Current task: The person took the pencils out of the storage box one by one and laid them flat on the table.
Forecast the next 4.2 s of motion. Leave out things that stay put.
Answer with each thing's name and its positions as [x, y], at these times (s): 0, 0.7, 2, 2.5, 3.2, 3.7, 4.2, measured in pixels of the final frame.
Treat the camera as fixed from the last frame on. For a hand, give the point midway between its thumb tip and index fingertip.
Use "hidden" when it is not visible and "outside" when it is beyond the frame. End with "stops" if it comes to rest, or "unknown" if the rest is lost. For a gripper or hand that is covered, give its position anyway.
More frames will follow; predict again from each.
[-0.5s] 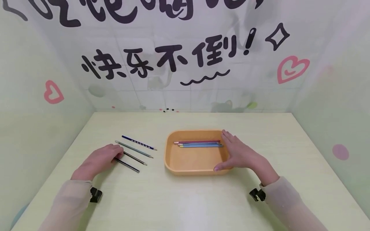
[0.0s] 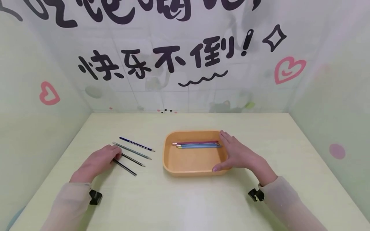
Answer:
black pencil with silver end: [121, 166] [111, 160] stops
left hand: [109, 159] [121, 158] [179, 145] [188, 148] [191, 150] [189, 151] [185, 150]

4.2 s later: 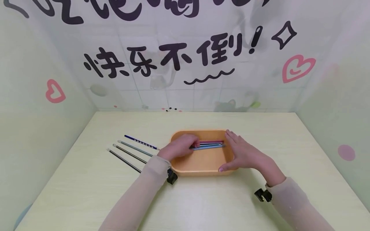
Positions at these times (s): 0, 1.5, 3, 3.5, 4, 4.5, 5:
light blue pencil: [205, 148] [209, 157] [185, 133] [162, 143] [139, 157] [129, 163] [124, 169]
left hand: [191, 149] [192, 154] [171, 133] [145, 138] [120, 150] [109, 158] [106, 164]

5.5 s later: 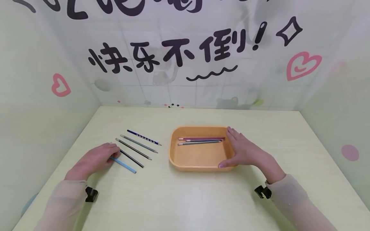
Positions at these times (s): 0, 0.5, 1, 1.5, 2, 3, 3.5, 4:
light blue pencil: [122, 164] [122, 164] [121, 164] [112, 162] stops
left hand: [108, 159] [109, 157] [109, 157] [114, 154] [130, 143] [174, 137] [188, 142] [194, 146]

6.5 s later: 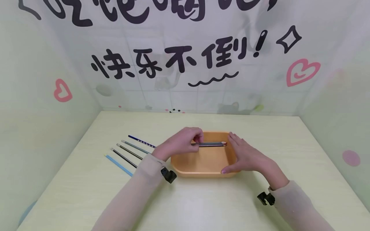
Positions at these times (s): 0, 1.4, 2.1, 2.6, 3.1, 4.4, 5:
gray-blue pencil with eraser: [205, 144] [154, 127] [152, 140] [151, 142] [144, 145] stops
left hand: [193, 144] [146, 128] [146, 138] [146, 138] [151, 131] [188, 136] [196, 145]

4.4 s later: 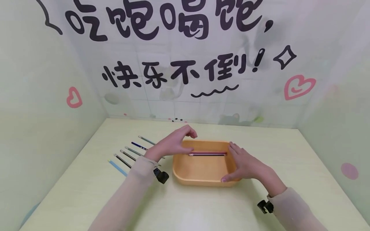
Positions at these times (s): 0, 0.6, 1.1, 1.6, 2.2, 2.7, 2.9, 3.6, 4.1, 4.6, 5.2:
dark navy pencil with eraser: [209, 155] [209, 155] [209, 155] [209, 155] [208, 164] [210, 162] [211, 159] [208, 147] [191, 146] [160, 152] [131, 162]
left hand: [190, 143] [197, 152] [199, 156] [196, 157] [191, 162] [192, 160] [193, 157] [190, 146] [173, 143] [143, 148] [115, 158]

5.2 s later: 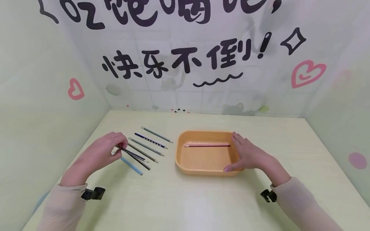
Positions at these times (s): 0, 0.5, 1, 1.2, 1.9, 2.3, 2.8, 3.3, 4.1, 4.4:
dark navy pencil with eraser: [132, 154] [123, 163] [117, 171] [119, 171] stops
left hand: [117, 150] [107, 160] [104, 166] [104, 165] [106, 164] [113, 159] [131, 150] [150, 144] [180, 143] [189, 145]

